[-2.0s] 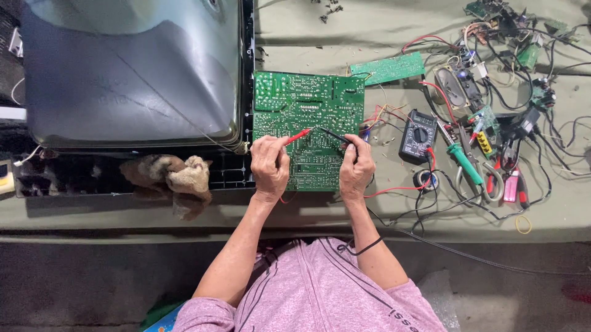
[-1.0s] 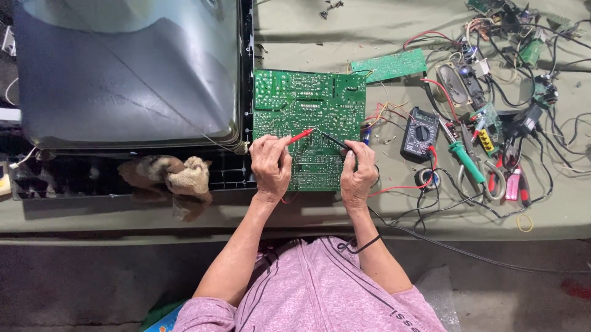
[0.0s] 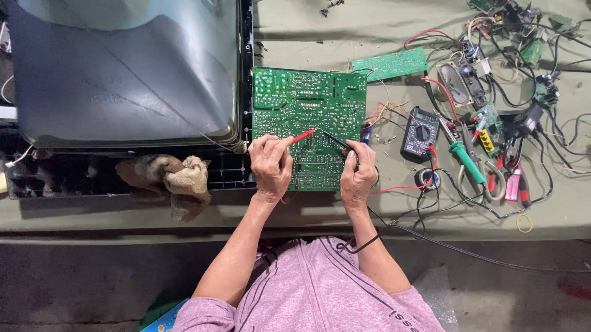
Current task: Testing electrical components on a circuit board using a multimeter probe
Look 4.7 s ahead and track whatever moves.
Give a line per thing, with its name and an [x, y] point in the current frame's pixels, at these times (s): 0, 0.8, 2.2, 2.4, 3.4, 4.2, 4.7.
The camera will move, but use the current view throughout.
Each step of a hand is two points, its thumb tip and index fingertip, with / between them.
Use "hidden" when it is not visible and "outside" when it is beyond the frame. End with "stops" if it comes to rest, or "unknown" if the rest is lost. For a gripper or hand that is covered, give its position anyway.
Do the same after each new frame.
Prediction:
red multimeter probe: [300, 137] [298, 137] [297, 138] [297, 139] [296, 140] [297, 141] [289, 143]
left hand: [286, 146]/[293, 139] [284, 146]/[289, 139] [282, 147]/[289, 140] [283, 148]/[289, 141] [281, 148]/[288, 141] [282, 148]/[289, 141] [275, 152]/[281, 144]

